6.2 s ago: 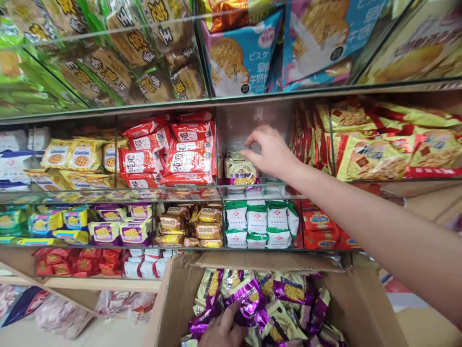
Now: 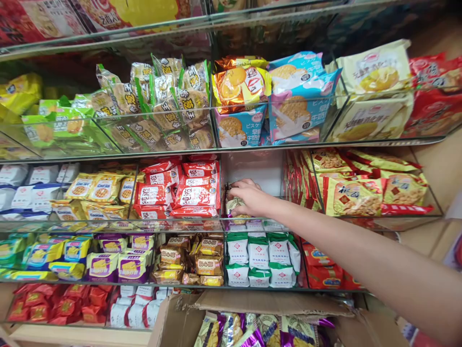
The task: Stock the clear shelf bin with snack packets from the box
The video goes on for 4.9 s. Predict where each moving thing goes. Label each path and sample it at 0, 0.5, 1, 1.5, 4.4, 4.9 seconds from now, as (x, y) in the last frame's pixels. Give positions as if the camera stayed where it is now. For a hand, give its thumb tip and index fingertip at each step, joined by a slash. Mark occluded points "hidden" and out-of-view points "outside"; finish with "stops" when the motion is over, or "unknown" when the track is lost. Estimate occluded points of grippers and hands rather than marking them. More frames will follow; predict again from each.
purple and gold snack packet: hidden hidden (228, 334) (264, 306) (238, 205) (240, 209)
right hand: (232, 215)/(227, 200) (232, 217)/(228, 202) (232, 192)/(235, 189) (282, 285)/(281, 303) (236, 219)/(235, 190) (243, 191)/(246, 176)

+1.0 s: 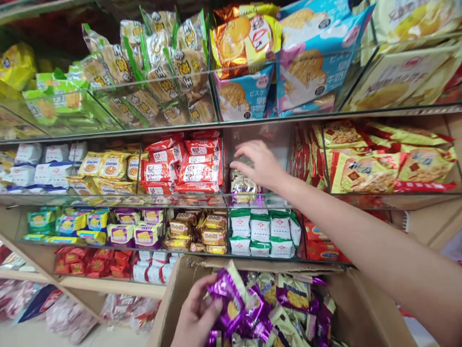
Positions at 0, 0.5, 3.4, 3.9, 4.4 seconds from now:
purple and gold snack packet: (230, 294) (262, 274) (241, 186) stops
left hand: (221, 296)/(216, 276) (263, 276)/(249, 254) unknown
right hand: (233, 170)/(236, 168) (279, 256)/(277, 271) (237, 198)/(237, 171) (244, 169)/(247, 154) unknown

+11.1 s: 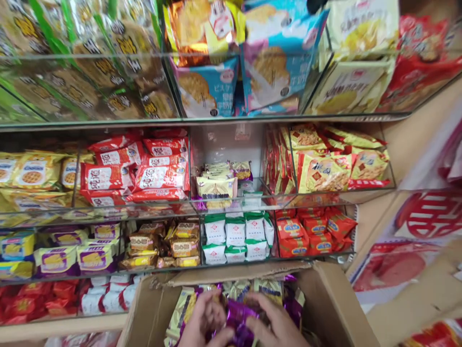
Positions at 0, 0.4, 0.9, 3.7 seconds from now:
purple and gold snack packet: (239, 318) (249, 292) (251, 304) (243, 171)
left hand: (233, 321)/(223, 287) (236, 283)/(239, 290) (231, 279)/(241, 270) (245, 318)/(245, 316)
right hand: (249, 309)/(244, 300) (264, 270)/(262, 286) (272, 340)/(264, 313) (257, 311)/(254, 299)

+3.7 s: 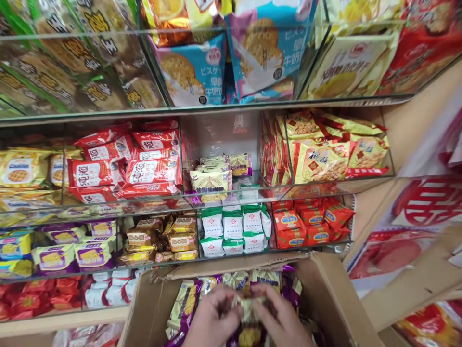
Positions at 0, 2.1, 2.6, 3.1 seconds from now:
purple and gold snack packet: (248, 318) (239, 168) stops
right hand: (254, 302)/(251, 290) (232, 180)/(235, 158) (227, 163)/(224, 146) (253, 297)/(249, 271)

